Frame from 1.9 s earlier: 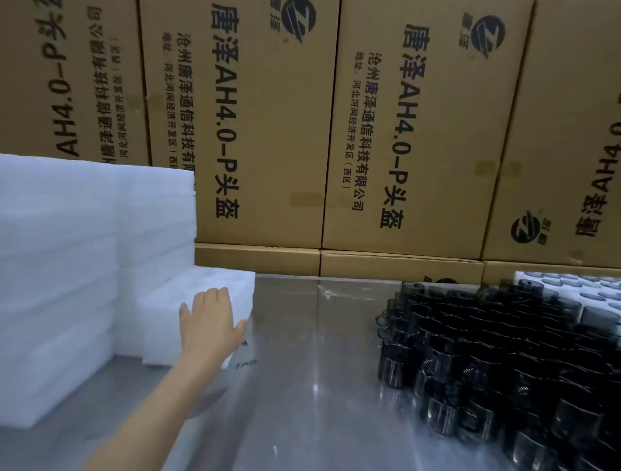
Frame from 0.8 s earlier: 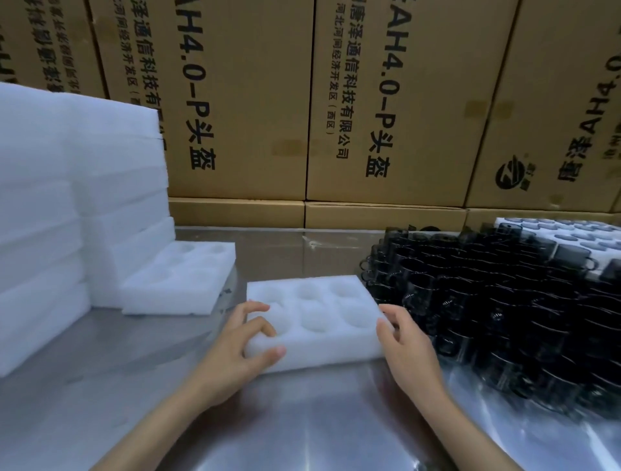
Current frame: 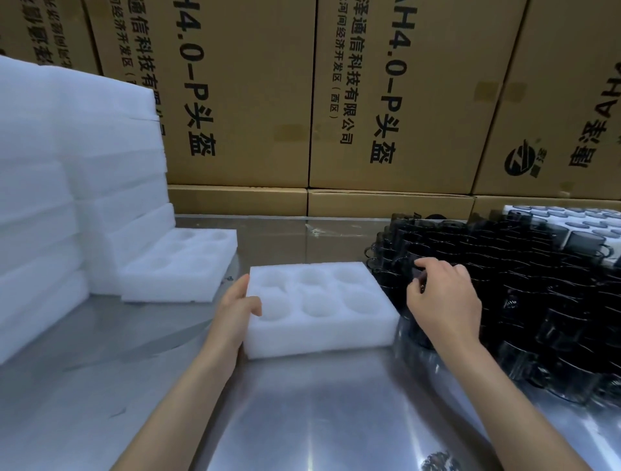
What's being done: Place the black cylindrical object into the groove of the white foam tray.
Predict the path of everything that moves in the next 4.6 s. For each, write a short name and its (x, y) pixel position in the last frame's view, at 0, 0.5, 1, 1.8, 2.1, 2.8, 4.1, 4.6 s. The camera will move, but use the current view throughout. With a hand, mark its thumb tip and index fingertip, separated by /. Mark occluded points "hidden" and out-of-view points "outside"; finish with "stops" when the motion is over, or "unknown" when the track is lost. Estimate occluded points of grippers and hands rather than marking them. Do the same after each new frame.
white six-hole foam tray: (320, 308) (315, 320) stops
smoky black glass cup: (422, 279) (295, 250) (265, 273) (268, 285) (271, 284) stops
left hand: (259, 316)/(280, 280) (257, 317)/(256, 273) (249, 317)/(255, 274) (260, 304)/(271, 272) (263, 300)/(278, 273) (256, 275)/(276, 276) (288, 296)/(294, 272) (281, 311)/(291, 275)
right hand: (416, 275)/(420, 258) (297, 258)/(289, 250) (270, 276)/(256, 272) (290, 292)/(277, 277) (290, 291)/(281, 278) (387, 248)/(417, 255) (308, 270)/(319, 271) (301, 275)/(314, 280)

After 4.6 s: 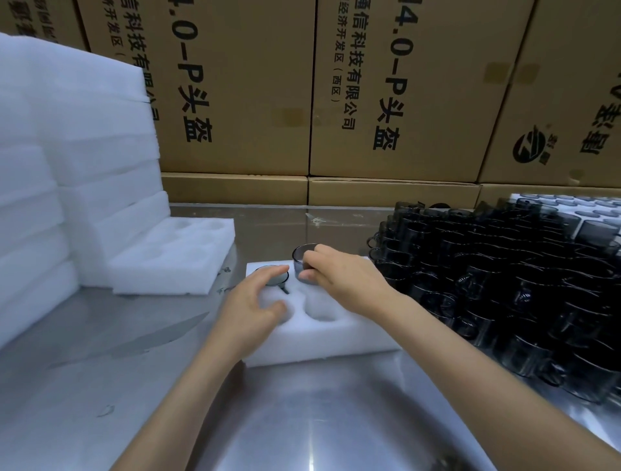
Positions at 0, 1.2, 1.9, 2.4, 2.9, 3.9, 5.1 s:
smoky black glass cup: (308, 263) (314, 269) (314, 273) stops
smoky black glass cup: hidden hidden hidden hidden hidden (354, 263) (361, 277)
left hand: (279, 304)/(290, 266) (302, 273)/(314, 239) (299, 282)/(311, 261) (300, 274)/(311, 275) (311, 298)/(328, 273) (306, 304)/(328, 273) (339, 302)/(357, 271)
right hand: (301, 267)/(315, 271) (328, 257)/(307, 246) (328, 280)/(312, 261) (401, 234)/(399, 224) (443, 259)/(470, 255) (360, 268)/(349, 255) (381, 282)/(357, 269)

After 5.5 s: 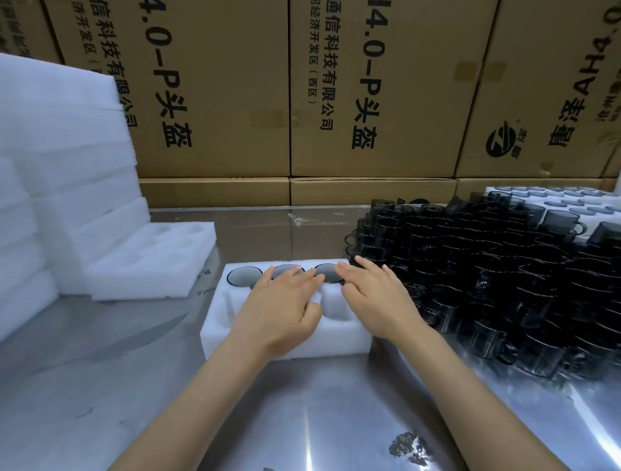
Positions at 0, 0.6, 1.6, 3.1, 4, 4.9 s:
smoky black glass cup: hidden hidden (315, 308) (230, 305) hidden hidden
left hand: (311, 298)/(323, 274) (312, 296)/(312, 303) (326, 311)/(324, 275) (233, 342)/(214, 268) (270, 320)/(270, 298) (278, 311)/(277, 322)
right hand: (348, 279)/(333, 262) (436, 281)/(443, 258) (321, 283)/(297, 278) (214, 302)/(240, 249) (352, 258)/(351, 239) (441, 256)/(437, 229)

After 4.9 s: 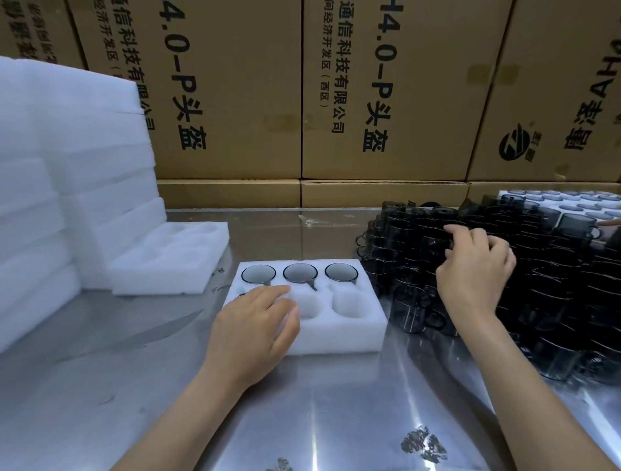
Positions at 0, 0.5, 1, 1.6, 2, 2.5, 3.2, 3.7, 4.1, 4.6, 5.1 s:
smoky black glass cup: (458, 253) (305, 291) (302, 294) (299, 298) (299, 307) (300, 300) stops
smoky black glass cup: (411, 309) (411, 309) (411, 309) (411, 309) (411, 309) (408, 302) (403, 294) (364, 278) (341, 287) (361, 293) (359, 293)
left hand: (292, 308)/(291, 319) (309, 313)/(285, 258) (306, 305)/(282, 263) (297, 328)/(291, 271) (288, 343)/(290, 306) (294, 336)/(298, 306) (297, 337)/(304, 316) (360, 326)/(343, 264) (373, 304)/(335, 260) (360, 318)/(351, 277) (361, 332)/(346, 273)
right hand: (454, 257)/(450, 231) (295, 284)/(294, 264) (293, 301)/(280, 262) (290, 311)/(293, 255) (307, 319)/(291, 281) (384, 273)/(377, 258) (413, 292)/(403, 287) (382, 271)/(380, 278) (355, 283)/(341, 254) (335, 297)/(367, 284) (334, 304)/(353, 278)

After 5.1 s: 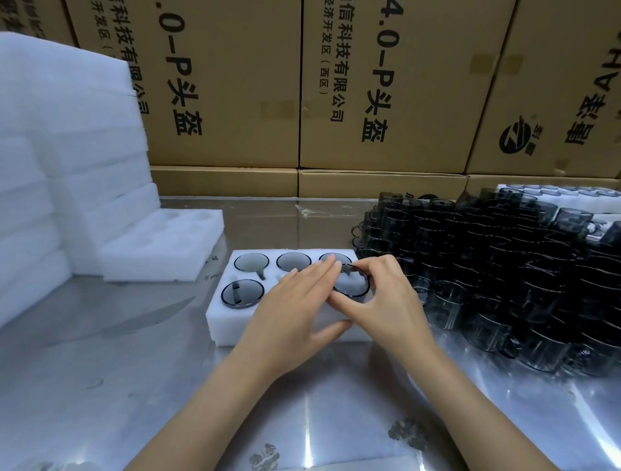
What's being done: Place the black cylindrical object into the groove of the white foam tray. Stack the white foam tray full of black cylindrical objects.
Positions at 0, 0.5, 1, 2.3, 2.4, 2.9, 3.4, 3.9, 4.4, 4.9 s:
white six-hole foam tray: (293, 294) (293, 294) (293, 294) (284, 278) (279, 269) (274, 225) (270, 200) (264, 192) stops
smoky black glass cup: (350, 283) (349, 296) (347, 298) (286, 187) stops
left hand: (352, 322)/(339, 263) (343, 347)/(346, 281) (329, 348)/(336, 291) (263, 311)/(239, 262) (256, 295)/(240, 259) (252, 245)/(256, 215) (259, 220)/(251, 196) (269, 212)/(253, 200) (271, 212)/(258, 204) (267, 238)/(263, 225)
right hand: (326, 293)/(346, 268) (337, 311)/(333, 257) (336, 309)/(334, 262) (311, 306)/(334, 261) (304, 293)/(326, 251) (293, 244)/(329, 222) (290, 214)/(311, 211) (282, 210)/(299, 197) (284, 212)/(296, 199) (281, 237)/(288, 228)

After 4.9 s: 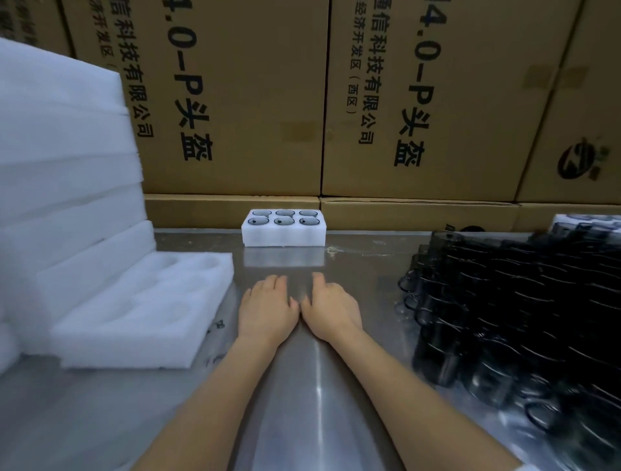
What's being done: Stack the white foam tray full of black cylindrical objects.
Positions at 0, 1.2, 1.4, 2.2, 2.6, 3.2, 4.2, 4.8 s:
white six-hole foam tray: (150, 306) (242, 316) (285, 374) (329, 394) (343, 390) (341, 378) (377, 418) (377, 418)
smoky black glass cup: hidden hidden hidden hidden hidden (496, 337) (337, 335) (296, 336)
left hand: (289, 292)/(282, 273) (203, 357)/(172, 390) (210, 372)/(190, 400) (242, 355)/(243, 338) (263, 349)/(262, 338) (227, 348)/(246, 343) (283, 391)/(303, 359) (297, 351)/(305, 312)
right hand: (307, 291)/(315, 278) (389, 394)/(382, 365) (413, 378)/(405, 347) (438, 366)/(422, 373) (479, 372)/(430, 331) (484, 317)/(475, 310) (337, 285)/(337, 313) (305, 338)/(280, 327)

